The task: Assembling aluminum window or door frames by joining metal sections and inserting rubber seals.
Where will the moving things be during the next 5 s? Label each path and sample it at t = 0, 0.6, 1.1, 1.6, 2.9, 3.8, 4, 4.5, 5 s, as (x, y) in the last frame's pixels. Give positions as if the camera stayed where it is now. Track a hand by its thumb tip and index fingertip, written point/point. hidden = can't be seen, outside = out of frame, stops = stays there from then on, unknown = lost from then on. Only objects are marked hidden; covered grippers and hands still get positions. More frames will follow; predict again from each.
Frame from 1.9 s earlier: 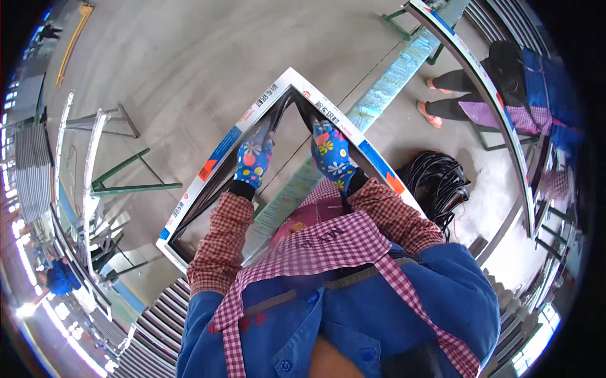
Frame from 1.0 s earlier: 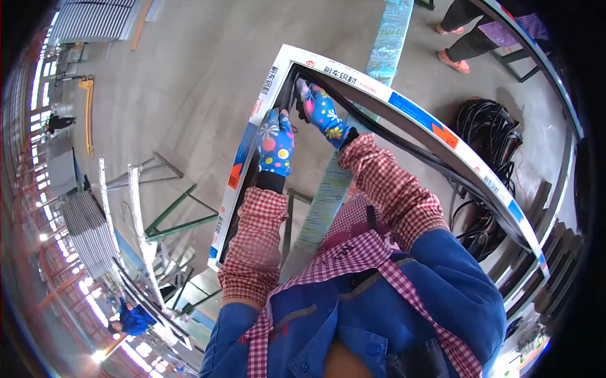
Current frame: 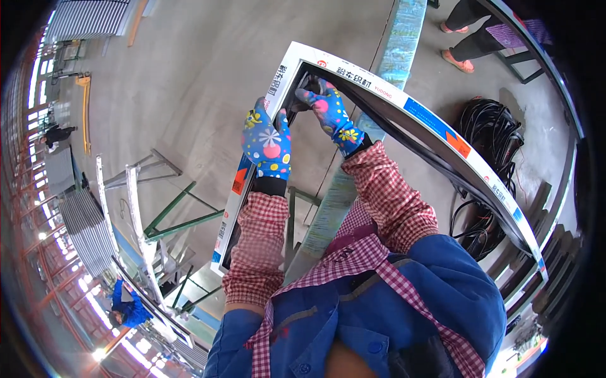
long black rubber seal strip: (293, 106) (299, 94) (267, 166) (291, 123) (323, 91) (289, 119) (291, 122) (308, 74) (276, 150)
left hand: (283, 112)/(259, 100) (293, 103)/(271, 91) (298, 101)/(276, 88) (334, 87)/(339, 94) (332, 78)/(328, 52) (314, 61)/(316, 56) (310, 61)/(311, 43) (306, 63)/(289, 50) (307, 57)/(303, 46)
right hand: (297, 91)/(298, 80) (307, 94)/(302, 77) (300, 87)/(284, 77) (373, 91)/(377, 72) (340, 80)/(335, 67) (328, 70)/(332, 62) (322, 73)/(326, 61) (311, 69)/(304, 45) (318, 62)/(317, 56)

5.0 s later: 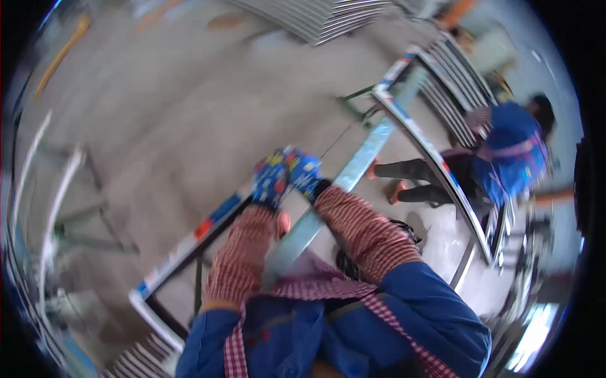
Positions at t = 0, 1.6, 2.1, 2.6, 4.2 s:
long black rubber seal strip: (232, 217) (192, 254) (203, 245) (201, 242) (163, 279)
left hand: (290, 162)/(291, 152) (197, 253)/(197, 246) (203, 241)/(192, 233) (200, 233)/(195, 229) (165, 274)/(153, 267)
right hand: (287, 164)/(287, 159) (219, 244)/(212, 235) (209, 230)/(202, 220) (208, 230)/(202, 216) (181, 259)/(171, 250)

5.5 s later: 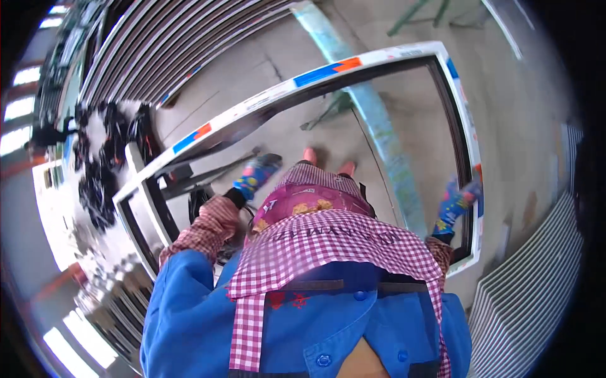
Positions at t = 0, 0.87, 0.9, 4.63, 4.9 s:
long black rubber seal strip: (461, 161) (264, 132) (271, 126) (219, 82) (495, 201)
left hand: (281, 163)/(284, 157) (233, 153)/(239, 143) (232, 150)/(239, 142) (163, 86)/(158, 76) (280, 111)/(274, 93)
right hand: (451, 176)/(468, 171) (335, 98)/(324, 93) (348, 88)/(335, 81) unknown

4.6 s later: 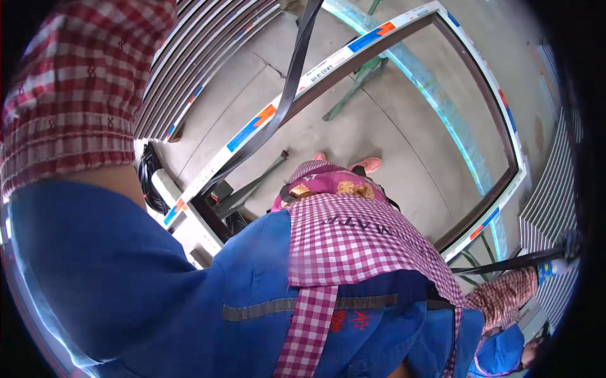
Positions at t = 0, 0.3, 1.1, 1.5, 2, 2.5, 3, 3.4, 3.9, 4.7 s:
long black rubber seal strip: (305, 38) (533, 111) (530, 86) (546, 102) (523, 99) (490, 71) (491, 64) (487, 81) (507, 111) (522, 144)
left hand: (280, 15)/(259, 12) (387, 53)/(375, 39) unknown

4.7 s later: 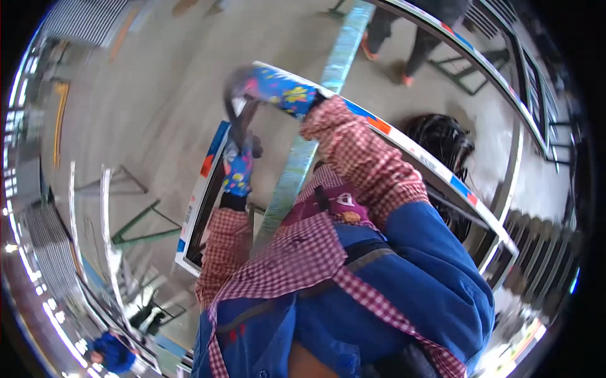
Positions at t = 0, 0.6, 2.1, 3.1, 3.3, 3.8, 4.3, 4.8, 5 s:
long black rubber seal strip: (237, 128) (260, 111) (250, 118) (232, 171) (234, 159) (238, 154) (237, 147) stops
left hand: (247, 140)/(242, 128) (261, 131)/(258, 125) (245, 133)/(248, 135) (257, 104)/(241, 99) (290, 108)/(279, 105) (307, 99)/(308, 97) (299, 95)/(301, 91) (294, 91)/(297, 89) (293, 93)/(296, 91)
right hand: (239, 100)/(230, 96) (323, 139)/(317, 128) (258, 98)/(254, 97) (258, 96)/(247, 88) (277, 96)/(267, 64) (302, 93)/(300, 73) (310, 99)/(305, 76) (307, 105)/(304, 76) (307, 106)/(304, 76)

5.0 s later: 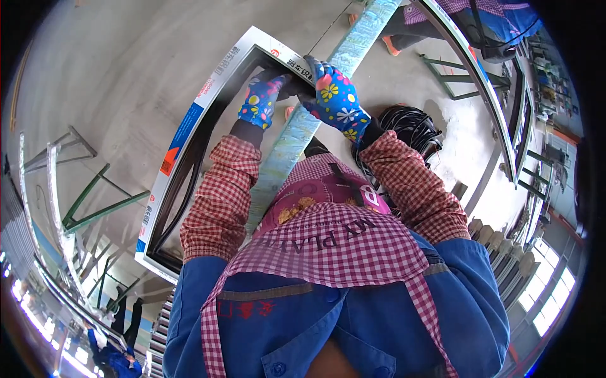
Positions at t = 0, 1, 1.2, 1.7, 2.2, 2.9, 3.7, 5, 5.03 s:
long black rubber seal strip: (208, 130) (289, 76) (202, 156) (207, 127) (171, 227) (193, 184) (184, 188) (175, 259) (178, 260)
left hand: (288, 75)/(291, 71) (277, 67)/(290, 47) (271, 56)/(283, 39) (263, 58)/(272, 38) (280, 46)/(278, 36) (215, 259)/(203, 263) (194, 258)/(194, 257) (180, 261)/(173, 267) (180, 261)/(174, 269)
right hand: (304, 95)/(310, 58) (299, 83)/(303, 67) (291, 77)/(300, 63) (280, 65)/(290, 54) (265, 64)/(272, 50) (173, 227)/(163, 225) (170, 229)/(159, 232) (169, 256)/(164, 255) (168, 261)/(161, 265)

